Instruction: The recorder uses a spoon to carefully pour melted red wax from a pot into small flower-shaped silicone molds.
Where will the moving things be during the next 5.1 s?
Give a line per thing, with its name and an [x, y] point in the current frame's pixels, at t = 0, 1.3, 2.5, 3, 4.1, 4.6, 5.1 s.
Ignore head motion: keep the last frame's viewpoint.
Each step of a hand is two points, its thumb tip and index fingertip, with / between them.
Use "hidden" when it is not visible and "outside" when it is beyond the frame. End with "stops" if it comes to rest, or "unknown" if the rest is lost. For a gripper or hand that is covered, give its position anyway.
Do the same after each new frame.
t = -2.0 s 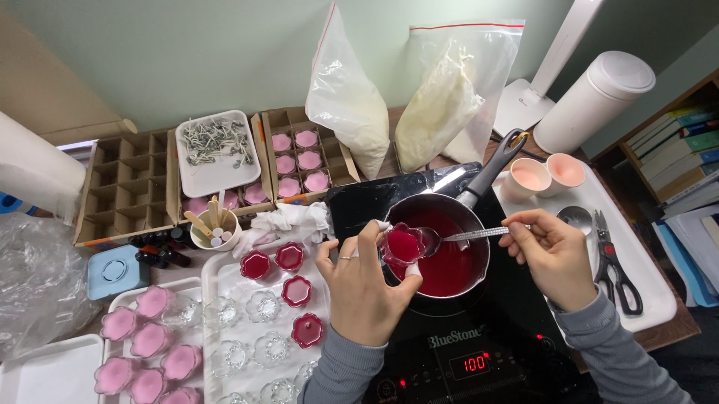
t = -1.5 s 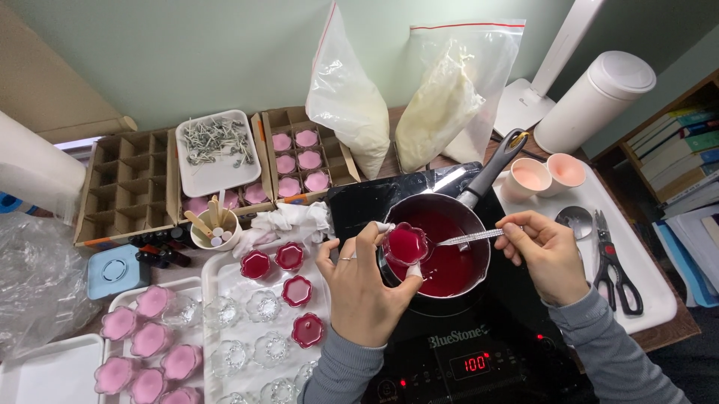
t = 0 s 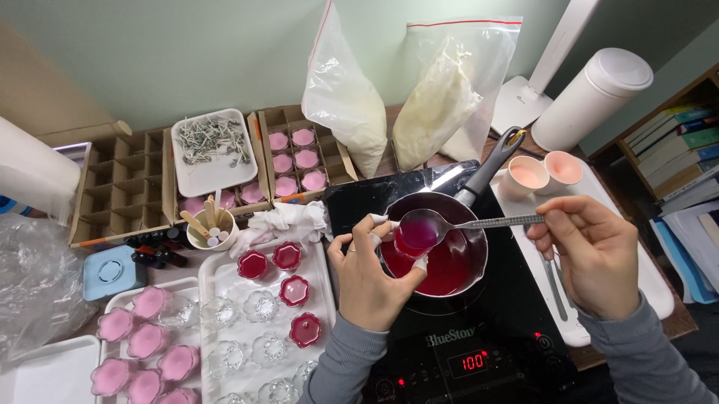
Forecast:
metal spoon with patterned handle: [474, 224] [467, 224] [475, 208] [476, 217] [493, 205] [468, 228] [461, 238]
right hand: [554, 215]/[544, 210] [526, 219]/[516, 216] [543, 201]/[533, 197] [554, 203]/[543, 198] [574, 202]/[565, 197] [518, 218]/[509, 215] [507, 223]/[497, 222]

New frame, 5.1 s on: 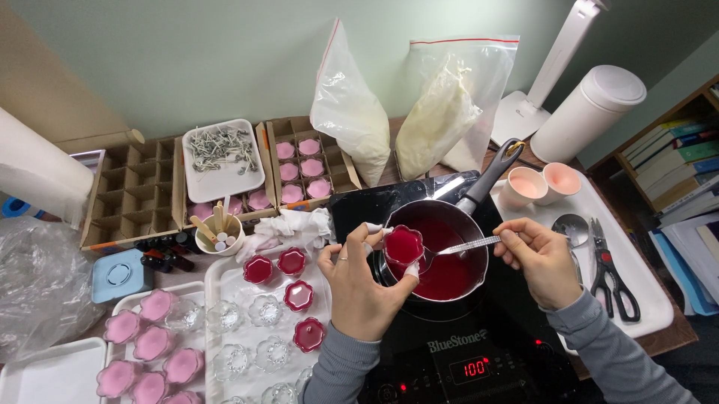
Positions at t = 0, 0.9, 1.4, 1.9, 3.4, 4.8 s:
metal spoon with patterned handle: [461, 247] [482, 216] [472, 236] [478, 243] [485, 219] [449, 288]
flower-shaped clear mold: [403, 247] [412, 249] [413, 250] [410, 250] [403, 248] [388, 267]
left hand: [413, 272]/[370, 227] [423, 273]/[384, 228] [422, 275]/[380, 226] [418, 275]/[376, 227] [413, 275]/[378, 227] [399, 292]/[348, 240]
right hand: [506, 234]/[496, 232] [556, 205]/[544, 199] [548, 227]/[540, 222] [564, 251]/[564, 243] [552, 211]/[542, 207] [524, 332]/[530, 321]

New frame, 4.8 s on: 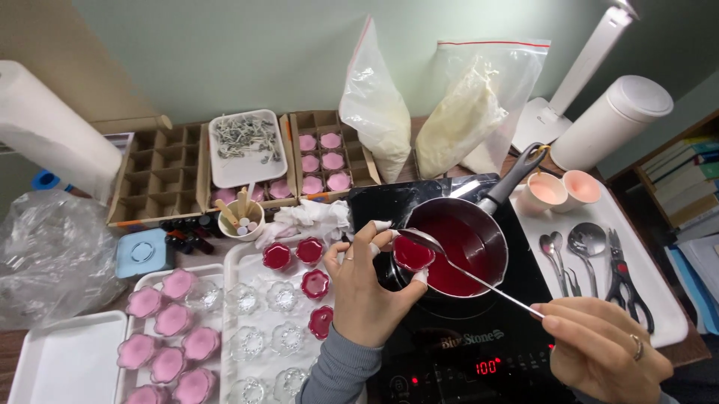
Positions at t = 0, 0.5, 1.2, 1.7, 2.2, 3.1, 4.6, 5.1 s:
metal spoon with patterned handle: [472, 276] [393, 262] [303, 235] [290, 229] [295, 233] [298, 237] [326, 267] [332, 278]
flower-shaped clear mold: [412, 252] [336, 254] [228, 259] [218, 251] [230, 249] [243, 250] [248, 256] [248, 256]
left hand: [420, 278]/[375, 223] [348, 284]/[290, 236] [242, 283]/[185, 247] [233, 268]/[192, 234] [240, 263]/[205, 232] [252, 264]/[221, 234] [286, 300]/[253, 253] [293, 299]/[257, 257]
right hand: [547, 321]/[555, 310] [466, 282]/[469, 277] [363, 233]/[355, 227] [340, 228]/[334, 223] [343, 232]/[338, 228] [344, 235]/[338, 230] [372, 265]/[368, 261] [377, 280]/[374, 273]

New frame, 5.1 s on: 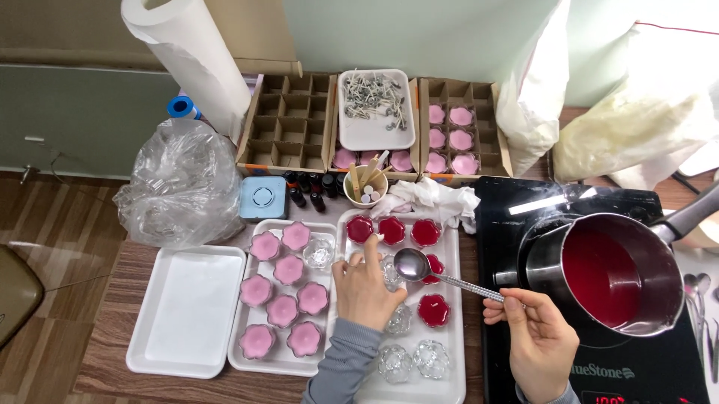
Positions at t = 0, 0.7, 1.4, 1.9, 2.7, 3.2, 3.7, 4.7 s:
metal spoon with patterned handle: [454, 281] [507, 290] [622, 311] [647, 300] [627, 298] [615, 290] [642, 287] [692, 285]
flower-shaped clear mold: [390, 270] [414, 284] [511, 297] [523, 303] [514, 305] [514, 304] [519, 305] [568, 286]
left hand: [401, 289]/[376, 238] [445, 317]/[399, 248] [552, 331]/[507, 261] [570, 334]/[540, 282] [553, 335]/[526, 276] [553, 335]/[534, 280] [562, 337]/[542, 282] [619, 319]/[592, 260]
right hand: [510, 299]/[505, 289] [598, 315]/[584, 306] outside outside [709, 321]/[694, 315] [708, 310]/[691, 318] outside outside

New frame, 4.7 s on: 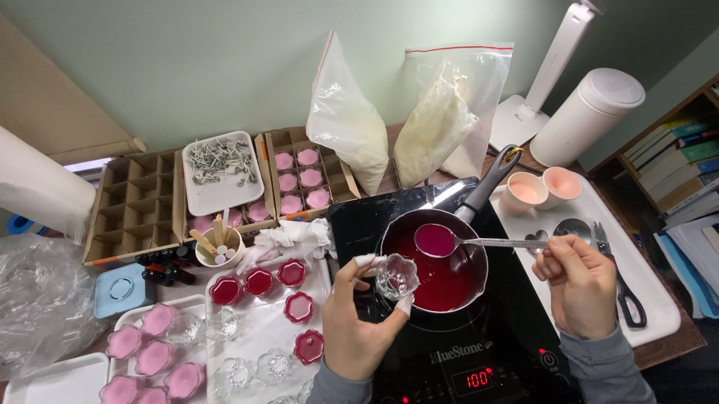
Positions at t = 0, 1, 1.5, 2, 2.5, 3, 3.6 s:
metal spoon with patterned handle: [485, 242] [479, 236] [483, 252] [490, 225] [460, 258] [452, 255] [487, 222]
flower-shaped clear mold: [397, 277] [418, 252] [413, 253] [400, 256] [384, 258] [383, 257] [398, 258]
left hand: [406, 297]/[367, 255] [431, 271]/[386, 223] [425, 273]/[381, 225] [410, 277]/[365, 232] [398, 279]/[345, 236] [394, 278]/[343, 236] [409, 279]/[365, 234]
right hand: [557, 241]/[548, 254] [566, 229]/[555, 234] [573, 263]/[573, 267] [572, 223]/[562, 241] [513, 246]/[509, 256] [510, 243]/[503, 254] [563, 214]/[555, 225]

